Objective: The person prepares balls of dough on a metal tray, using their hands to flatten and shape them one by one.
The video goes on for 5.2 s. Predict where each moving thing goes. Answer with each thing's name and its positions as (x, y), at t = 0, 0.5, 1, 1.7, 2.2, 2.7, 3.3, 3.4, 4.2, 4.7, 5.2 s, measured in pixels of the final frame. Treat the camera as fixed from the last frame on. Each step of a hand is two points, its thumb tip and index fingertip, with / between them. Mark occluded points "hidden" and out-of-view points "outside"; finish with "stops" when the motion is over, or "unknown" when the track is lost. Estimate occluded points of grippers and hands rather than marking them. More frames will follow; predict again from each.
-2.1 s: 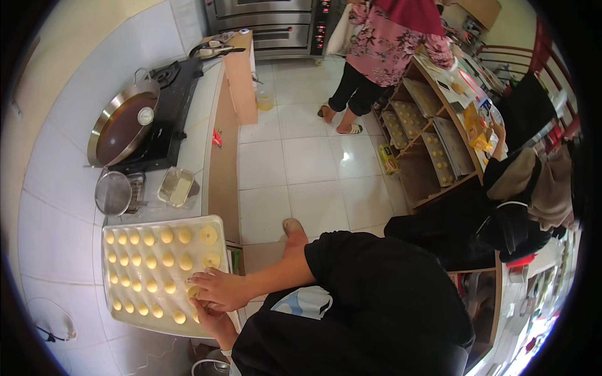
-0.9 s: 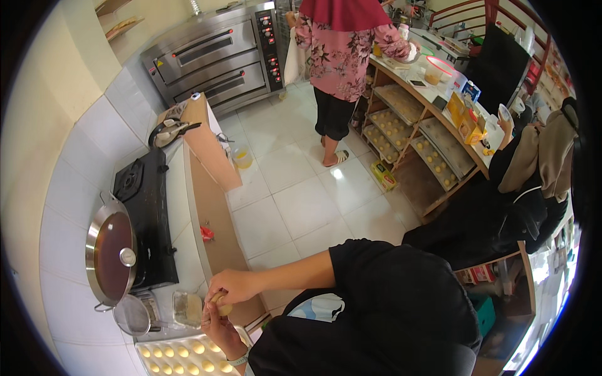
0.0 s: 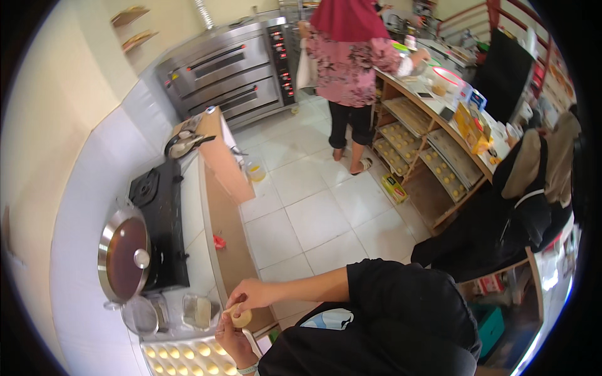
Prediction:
yellow dough piece: (240, 317) outside outside outside stops
left hand: (225, 315)/(231, 309) outside/(242, 374) outside outside outside outside outside outside outside outside (223, 375)/(230, 368)
right hand: (237, 312)/(230, 306) outside outside outside (192, 312)/(190, 309) (203, 309)/(201, 307) (249, 372)/(229, 368) (250, 373)/(230, 369) (236, 358)/(232, 362) (245, 366)/(236, 362) outside/(225, 373)

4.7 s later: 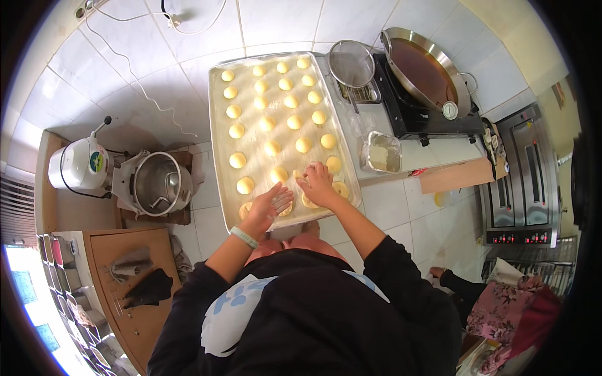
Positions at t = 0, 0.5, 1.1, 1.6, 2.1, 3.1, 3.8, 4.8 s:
yellow dough piece: (303, 175) (309, 173) (329, 164) (324, 173) (321, 174) (311, 189) (316, 186) (308, 169)
left hand: (276, 184)/(287, 187) (313, 170)/(317, 178) (326, 164)/(325, 157) (320, 165)/(322, 166) (318, 161)/(321, 163) (309, 173)/(311, 179) (316, 170)/(317, 174) (246, 195)/(252, 194)
right hand: (301, 184)/(305, 173) (314, 187)/(318, 174) (337, 167)/(339, 154) (337, 171)/(334, 162) (333, 173)/(330, 162) (319, 184)/(315, 170) (322, 182)/(318, 164) (382, 151)/(380, 149)

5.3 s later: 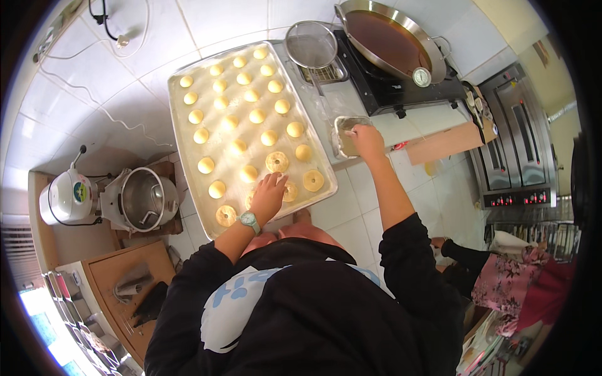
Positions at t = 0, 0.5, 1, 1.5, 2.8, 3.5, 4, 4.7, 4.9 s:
left hand: (285, 190)/(287, 177) (289, 193)/(287, 185) (285, 189)/(289, 188) (271, 188)/(268, 182) (169, 237)/(168, 236) (266, 150)/(290, 160) (216, 162)/(244, 160) (213, 178)/(228, 173) (213, 180)/(227, 175)
right hand: (351, 132)/(354, 131) (295, 198)/(290, 184) (294, 194)/(290, 182) (288, 194)/(285, 187) (373, 163)/(376, 161) (339, 151)/(341, 146) (291, 171)/(302, 148) (304, 161)/(307, 145) (311, 159)/(309, 154)

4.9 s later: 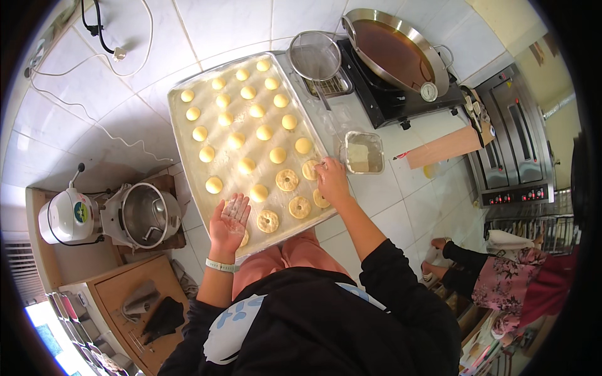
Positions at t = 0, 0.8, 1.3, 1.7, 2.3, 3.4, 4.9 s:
yellow dough piece: (310, 170) (292, 193) (287, 187) (277, 191) (259, 220) (287, 205) (305, 200)
left hand: (223, 202)/(236, 194) (284, 194)/(290, 196) (287, 187)/(290, 183) (270, 190)/(271, 179) (251, 210)/(258, 205) (279, 188)/(287, 192) (305, 193)/(304, 194)
right hand: (319, 175)/(316, 169) (289, 204)/(293, 187) (294, 189)/(295, 178) (286, 192)/(287, 179) (263, 216)/(264, 203) (295, 197)/(293, 186) (307, 202)/(300, 185)

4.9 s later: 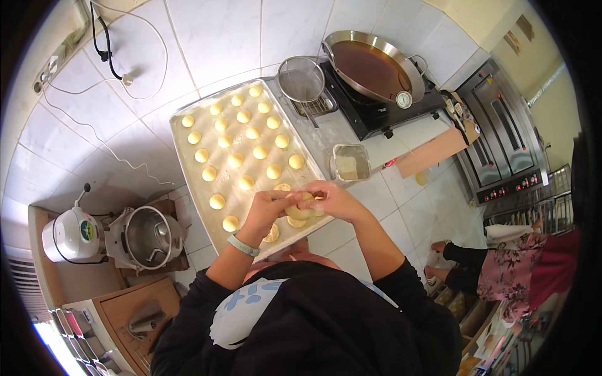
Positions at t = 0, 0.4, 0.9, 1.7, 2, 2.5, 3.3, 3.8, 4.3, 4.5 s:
yellow dough piece: (300, 206) (299, 204) (298, 210) (311, 181) (307, 183) stops
left hand: (300, 199)/(300, 202) (296, 194)/(299, 199) (294, 195)/(298, 200) (256, 204)/(256, 198) (237, 215)/(239, 211) (242, 219)/(244, 216) (182, 247)/(202, 232) (192, 252)/(202, 240) (205, 247)/(215, 238) (232, 237)/(246, 235)
right hand: (302, 208)/(295, 193) (304, 205)/(298, 190) (302, 202)/(297, 189) (308, 183)/(305, 178) (310, 179)/(306, 174) (349, 164)/(349, 164) (256, 232)/(251, 207) (269, 210)/(263, 201) (268, 215)/(263, 207) (262, 215)/(262, 202)

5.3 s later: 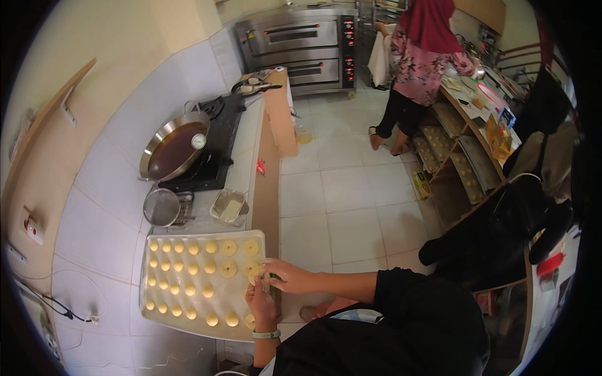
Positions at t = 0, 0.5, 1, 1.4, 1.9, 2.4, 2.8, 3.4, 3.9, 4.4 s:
yellow dough piece: (261, 279) (340, 265) (435, 261) (452, 262) (447, 252) (443, 254) (435, 258) (377, 307) (303, 322) (240, 298)
left hand: (257, 279)/(261, 276) (335, 269)/(329, 259) (426, 259)/(419, 249) (445, 256)/(440, 250) (440, 244)/(436, 242) (438, 245)/(433, 245) (429, 250)/(425, 251) (366, 302)/(367, 301) (283, 319)/(290, 317) (210, 347)/(218, 333)
right hand: (269, 283)/(261, 271) (344, 264)/(337, 256) (438, 261)/(434, 252) (451, 263)/(449, 251) (449, 253)/(447, 243) (446, 252)/(444, 243) (439, 256)/(433, 248) (379, 301)/(370, 296) (304, 323)/(295, 318) (243, 299)/(238, 296)

